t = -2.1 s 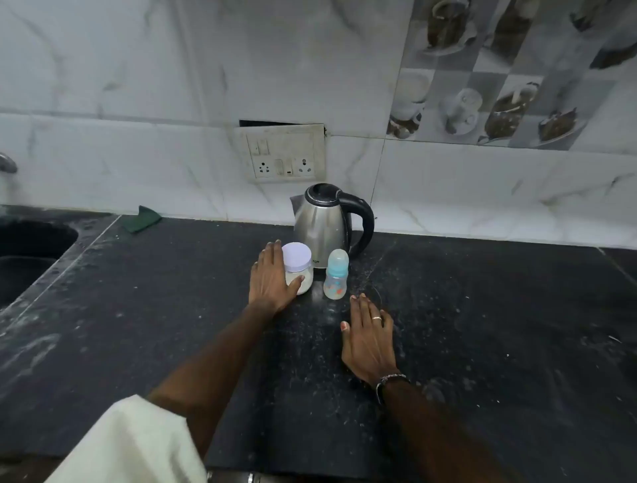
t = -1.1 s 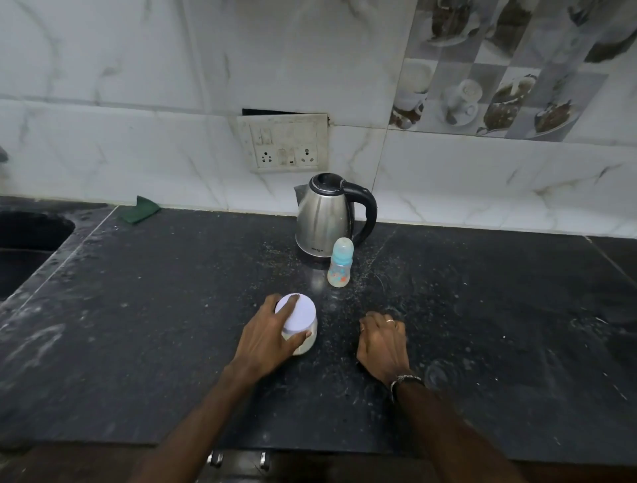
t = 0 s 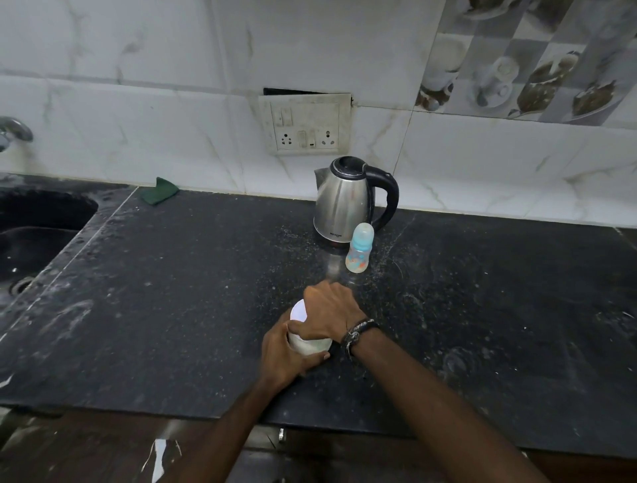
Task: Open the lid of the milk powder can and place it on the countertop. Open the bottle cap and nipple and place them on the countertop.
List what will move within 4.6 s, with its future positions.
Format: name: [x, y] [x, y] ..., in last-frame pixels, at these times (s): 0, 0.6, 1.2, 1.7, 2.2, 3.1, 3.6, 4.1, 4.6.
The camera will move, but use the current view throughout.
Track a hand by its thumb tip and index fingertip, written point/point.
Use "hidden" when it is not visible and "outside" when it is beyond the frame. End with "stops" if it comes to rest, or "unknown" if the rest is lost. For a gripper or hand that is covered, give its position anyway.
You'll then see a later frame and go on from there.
glass jar of milk powder: [310, 339] [312, 341] [311, 347] [309, 337] [307, 339] [282, 343] stops
lavender jar lid: [304, 313] [304, 317] [300, 322] [316, 310] [350, 350] [335, 357] stops
clear baby bottle: [357, 259] [357, 259] [357, 259] [357, 259] [357, 259] [356, 260] [361, 273] [385, 350] [390, 363]
clear bottle cap: [363, 232] [363, 232] [363, 232] [363, 232] [363, 232] [364, 232] [364, 247] [394, 327] [399, 344]
nipple with blue ring: [361, 243] [361, 243] [361, 243] [361, 243] [361, 243] [359, 243] [362, 256] [390, 336] [394, 352]
left hand: [328, 358]/[304, 319] [328, 357]/[306, 314] [326, 365]/[311, 328] [321, 368]/[309, 317] [320, 372]/[306, 320] [300, 377]/[262, 316] [299, 379]/[255, 325] [354, 360]/[297, 299] [407, 369]/[396, 344]
right hand: [287, 320]/[311, 298] [293, 335]/[309, 308] [282, 328]/[308, 311] [324, 330]/[306, 296] [345, 374]/[365, 368] [355, 240]/[376, 215] [361, 258]/[363, 242] [391, 339]/[387, 311] [391, 353]/[391, 332]

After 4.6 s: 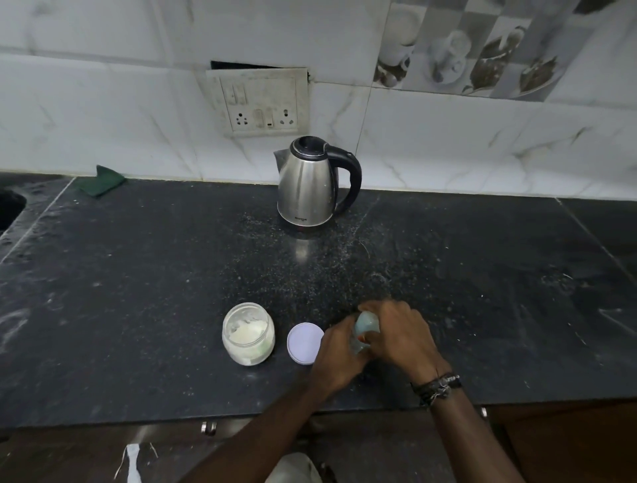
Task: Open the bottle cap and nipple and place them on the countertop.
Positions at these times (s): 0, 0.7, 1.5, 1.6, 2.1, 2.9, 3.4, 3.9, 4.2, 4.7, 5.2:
clear bottle cap: [367, 323] [365, 319] [410, 318] stops
nipple with blue ring: [363, 331] [366, 329] [369, 326] [369, 326] [368, 326] [369, 324] [364, 322] [369, 316] [383, 280] [367, 296] [369, 298]
left hand: [376, 346]/[365, 323] [374, 343]/[367, 326] [378, 347]/[365, 314] [378, 347]/[364, 314] [377, 347]/[366, 318] [372, 348]/[365, 328] [371, 350]/[363, 336] [376, 349]/[364, 326] [377, 351]/[365, 321] [375, 353]/[364, 324] [384, 365]/[344, 302]
right hand: [361, 333]/[360, 312] [357, 321]/[368, 313] [400, 331]/[421, 304] [400, 334]/[420, 306] [377, 307]/[397, 315] [351, 329]/[369, 304] [348, 320]/[372, 313] [364, 330]/[364, 306] [377, 296]/[376, 271] [372, 308]/[367, 276] [374, 309]/[371, 270]

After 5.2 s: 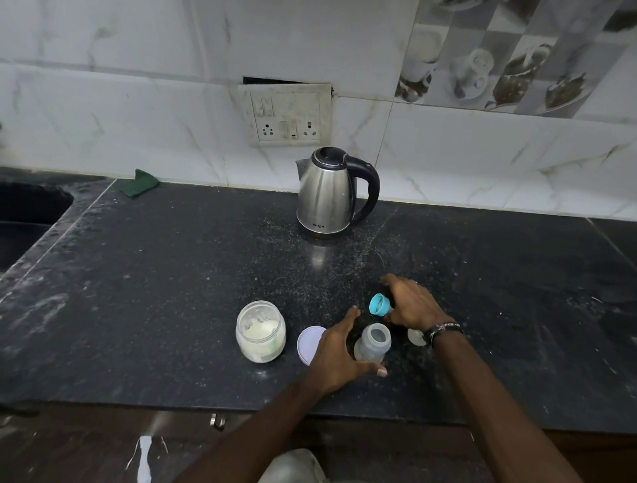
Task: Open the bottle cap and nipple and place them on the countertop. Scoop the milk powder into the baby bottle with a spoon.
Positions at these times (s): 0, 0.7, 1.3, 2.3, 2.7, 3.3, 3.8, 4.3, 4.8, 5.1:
pale green measuring scoop: hidden hidden hidden [256, 324] [260, 325] [261, 325] [282, 307] [389, 306] [395, 330] [387, 335]
left hand: [390, 372]/[355, 307] [291, 348]/[217, 292] [282, 349]/[246, 310] [282, 349]/[246, 310] [282, 350]/[244, 310] [282, 351]/[244, 311] [288, 354]/[222, 301] [374, 362]/[324, 287] [394, 365]/[374, 327] [388, 359]/[377, 328]
right hand: [385, 317]/[383, 278] [274, 301]/[283, 303] [265, 325]/[269, 315] [257, 327]/[276, 331] [274, 313]/[284, 321] [274, 313]/[279, 318] [303, 298]/[307, 307] [414, 305]/[415, 316] [415, 327]/[417, 335] [395, 332]/[403, 337]

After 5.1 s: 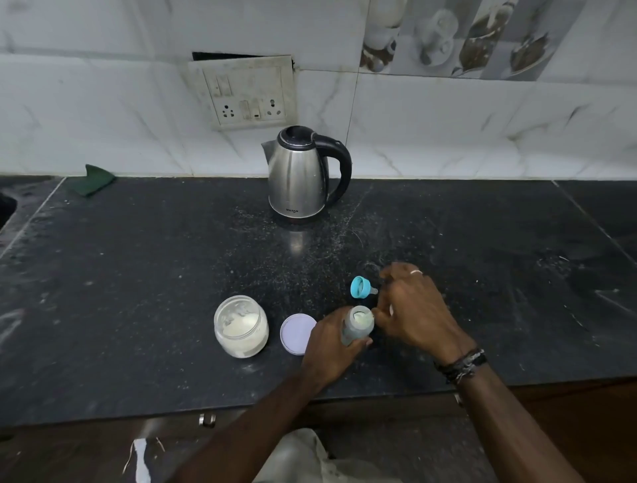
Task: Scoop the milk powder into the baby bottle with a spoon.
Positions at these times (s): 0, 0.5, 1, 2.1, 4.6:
pale green measuring scoop: [368, 317] hidden hidden hidden [246, 315]
right hand: [376, 313]/[385, 317] [363, 320]/[371, 321] [364, 318]/[370, 316] [365, 319]/[376, 322] [257, 233]/[283, 260]

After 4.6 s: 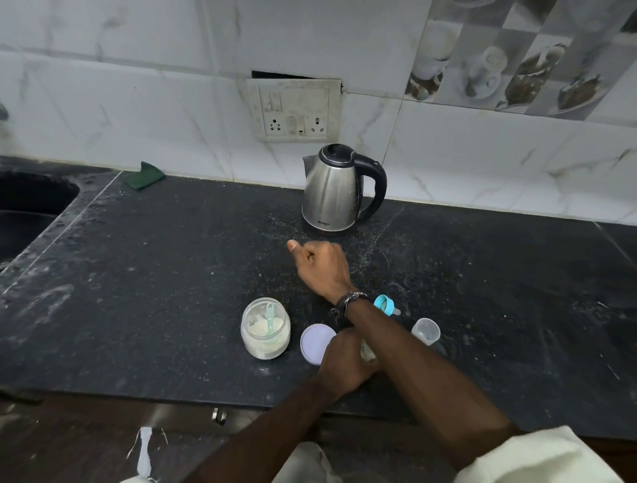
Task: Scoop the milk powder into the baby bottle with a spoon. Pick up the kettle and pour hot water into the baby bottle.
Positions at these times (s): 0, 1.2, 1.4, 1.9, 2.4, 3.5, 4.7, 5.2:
steel electric kettle: [333, 189] [335, 186] [334, 186] [338, 203] [346, 241] [359, 230] [486, 290] [484, 304]
left hand: [395, 359]/[388, 333] [390, 357]/[376, 326] [390, 358]/[377, 326] [391, 357]/[378, 326] [392, 360]/[378, 330] stops
right hand: [293, 241]/[314, 270] [374, 148]/[366, 175] [375, 150]/[368, 173] [386, 170]/[380, 188] [398, 207]/[396, 226] [410, 179]/[410, 202] [526, 218]/[542, 240] [505, 234]/[523, 252]

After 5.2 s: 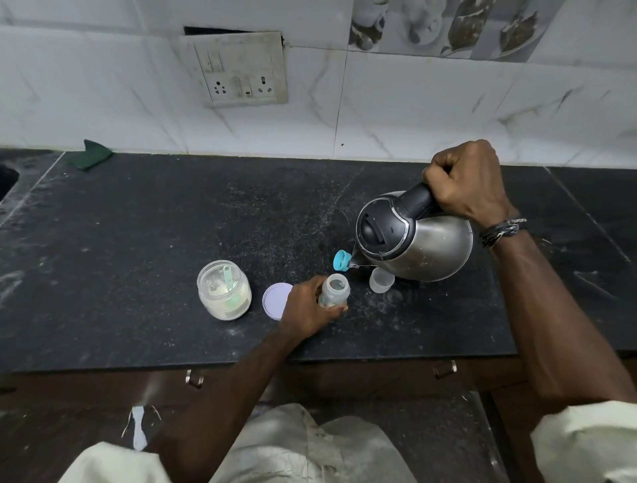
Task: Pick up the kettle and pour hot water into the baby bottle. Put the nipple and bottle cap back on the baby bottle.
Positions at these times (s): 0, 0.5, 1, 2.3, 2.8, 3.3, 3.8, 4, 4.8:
steel electric kettle: [413, 237] [410, 241] [412, 240] [400, 199] [313, 167] [282, 163] [286, 166] stops
right hand: [433, 171]/[450, 187] [427, 175]/[440, 193] [428, 177]/[442, 194] [449, 123]/[459, 151] [365, 115]/[369, 135] [327, 120]/[326, 138] [333, 134]/[331, 147] [329, 129]/[324, 147] [343, 256]/[346, 243]

